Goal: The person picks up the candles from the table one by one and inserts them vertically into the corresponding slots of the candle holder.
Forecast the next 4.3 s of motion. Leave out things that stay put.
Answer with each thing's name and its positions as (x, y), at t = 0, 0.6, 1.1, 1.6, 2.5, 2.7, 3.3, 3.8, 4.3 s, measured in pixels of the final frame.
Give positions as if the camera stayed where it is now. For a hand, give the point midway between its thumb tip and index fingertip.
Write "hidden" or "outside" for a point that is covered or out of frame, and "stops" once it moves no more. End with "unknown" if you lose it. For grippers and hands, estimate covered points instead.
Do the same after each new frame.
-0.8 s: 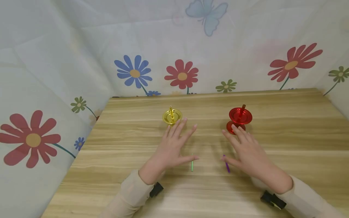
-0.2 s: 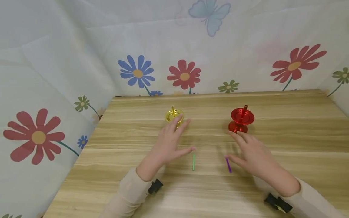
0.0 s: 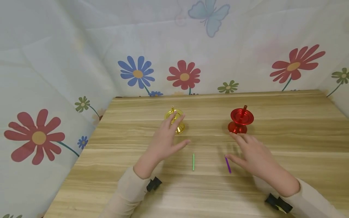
purple candle: (228, 165) (228, 165) (228, 165) (228, 165) (229, 163) (229, 163) (230, 160) (232, 160) (234, 156)
left hand: (184, 127) (172, 117) (168, 113) (165, 112) (166, 114) stops
right hand: (222, 143) (224, 148) (225, 153) (225, 155) (226, 162) (227, 162) (230, 161) (229, 160) (231, 157)

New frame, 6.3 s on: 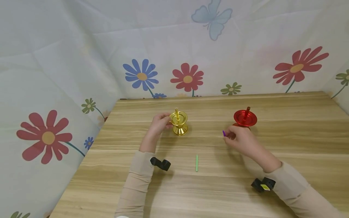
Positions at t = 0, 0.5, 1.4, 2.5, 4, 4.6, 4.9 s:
purple candle: (225, 136) (220, 130) (204, 121) (186, 113) (175, 102) stops
right hand: (220, 138) (214, 130) (198, 122) (182, 114) (171, 103) stops

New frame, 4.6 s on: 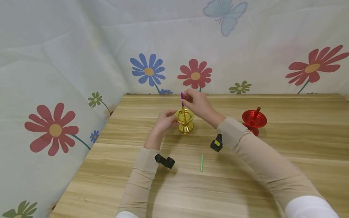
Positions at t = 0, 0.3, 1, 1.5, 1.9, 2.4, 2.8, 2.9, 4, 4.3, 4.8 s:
left hand: (175, 115) (175, 115) (175, 114) (175, 114) (175, 115) (175, 114) (175, 114) (175, 114) (175, 114) (174, 113) (165, 109)

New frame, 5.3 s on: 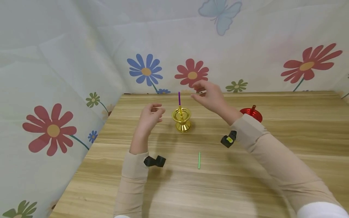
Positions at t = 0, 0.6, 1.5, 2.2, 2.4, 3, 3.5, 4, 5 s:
green candle: (200, 160) (200, 160) (200, 160) (200, 160) (200, 160) (199, 158) (198, 157) (198, 157) (202, 139)
left hand: (160, 107) (175, 116) (189, 136) (197, 149) (197, 152) (196, 158) (194, 157) (193, 159) (200, 140)
right hand: (188, 92) (209, 86) (241, 88) (261, 101) (260, 104) (254, 115) stops

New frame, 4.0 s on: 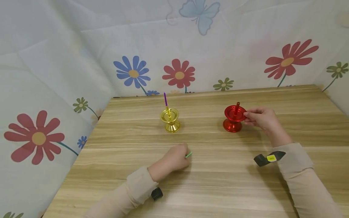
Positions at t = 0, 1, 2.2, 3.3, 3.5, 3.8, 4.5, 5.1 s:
green candle: (187, 156) (191, 138) (210, 119) (226, 103) (229, 101) (234, 98) (238, 96) (239, 96)
left hand: (182, 158) (188, 139) (207, 119) (222, 104) (225, 101) (229, 99) (233, 95) (236, 97)

